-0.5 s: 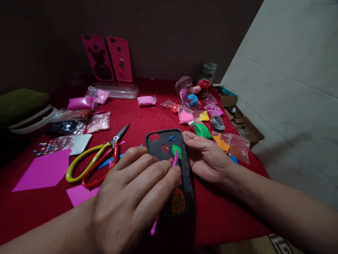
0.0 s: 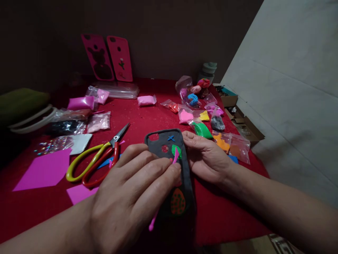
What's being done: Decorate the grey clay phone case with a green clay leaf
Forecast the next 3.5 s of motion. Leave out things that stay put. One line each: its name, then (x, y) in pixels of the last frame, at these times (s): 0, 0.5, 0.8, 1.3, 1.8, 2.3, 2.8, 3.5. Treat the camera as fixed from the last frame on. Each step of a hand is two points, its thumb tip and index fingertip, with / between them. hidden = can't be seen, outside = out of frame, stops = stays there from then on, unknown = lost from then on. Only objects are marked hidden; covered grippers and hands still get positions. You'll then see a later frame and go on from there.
pink sculpting tool: (166, 186) (166, 182) (182, 191) (178, 181) (167, 188) (167, 190) (168, 187) (165, 188)
left hand: (156, 186)/(179, 170) (156, 184)/(177, 169) (167, 220)/(188, 193) (162, 207)/(185, 186) (154, 196)/(180, 175) (157, 199)/(180, 176) (161, 195)/(182, 177) (155, 188)/(178, 172)

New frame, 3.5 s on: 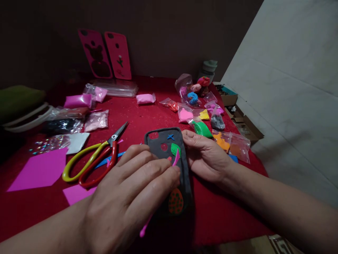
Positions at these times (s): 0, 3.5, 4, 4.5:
grey clay phone case: (170, 171) (173, 163) stops
right hand: (179, 137)/(183, 138) (187, 125)/(180, 130) (181, 133)/(176, 129) (182, 131)/(181, 127)

